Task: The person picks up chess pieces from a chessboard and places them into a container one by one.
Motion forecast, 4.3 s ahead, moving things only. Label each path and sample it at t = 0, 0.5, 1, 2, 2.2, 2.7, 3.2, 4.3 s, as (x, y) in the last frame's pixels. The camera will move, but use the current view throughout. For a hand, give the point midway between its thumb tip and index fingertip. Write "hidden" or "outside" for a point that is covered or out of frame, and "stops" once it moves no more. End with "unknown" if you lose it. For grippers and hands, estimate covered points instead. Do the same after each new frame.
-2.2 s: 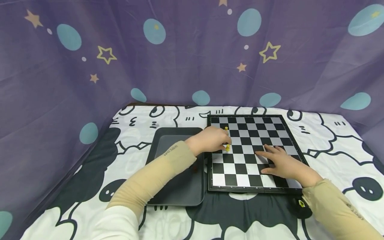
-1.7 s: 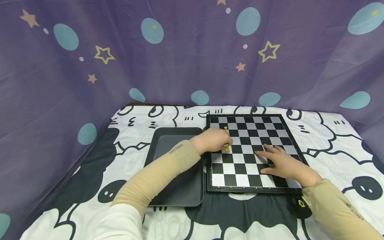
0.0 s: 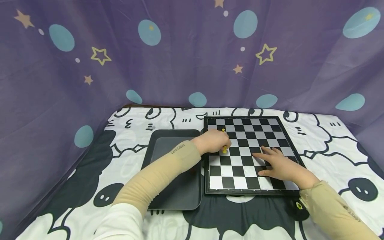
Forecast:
yellow chess pawn: (224, 151) (224, 151) (223, 147) (217, 147) (215, 147) (205, 145) (191, 142) (179, 146)
left hand: (220, 150) (218, 149) (219, 149) (213, 148) (210, 147) (200, 145) (186, 141) (174, 147)

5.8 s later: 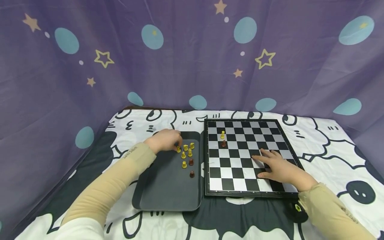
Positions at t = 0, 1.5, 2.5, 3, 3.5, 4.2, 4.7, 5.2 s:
left hand: (173, 150) (194, 144) (217, 143) (220, 142) (219, 142) stops

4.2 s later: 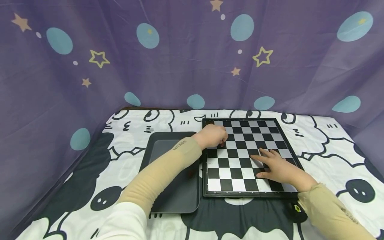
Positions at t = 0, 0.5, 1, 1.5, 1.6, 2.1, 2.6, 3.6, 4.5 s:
dark brown chess pawn: (222, 145) (222, 144) (220, 145) (218, 146) (217, 146) (212, 147) (203, 150) (177, 154) (175, 159)
left hand: (216, 142) (217, 143) (215, 144) (212, 146) (211, 146) (208, 147) (197, 149) (172, 155) (170, 159)

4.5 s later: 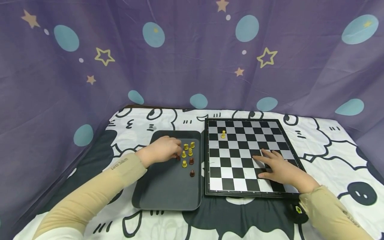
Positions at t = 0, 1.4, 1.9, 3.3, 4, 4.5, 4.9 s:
left hand: (172, 157) (174, 148) (185, 143) (218, 132) stops

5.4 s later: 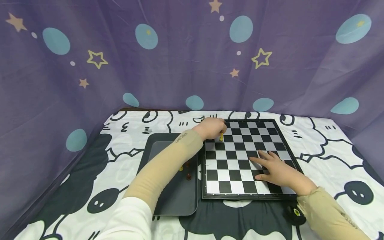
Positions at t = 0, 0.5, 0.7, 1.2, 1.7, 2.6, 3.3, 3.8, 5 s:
yellow chess pawn: (221, 137) (220, 136) (219, 136) (219, 137) (216, 141) (199, 147) (182, 157) (181, 168) (181, 177)
left hand: (217, 135) (215, 135) (214, 136) (214, 137) (211, 141) (194, 146) (177, 158) (176, 170) (177, 177)

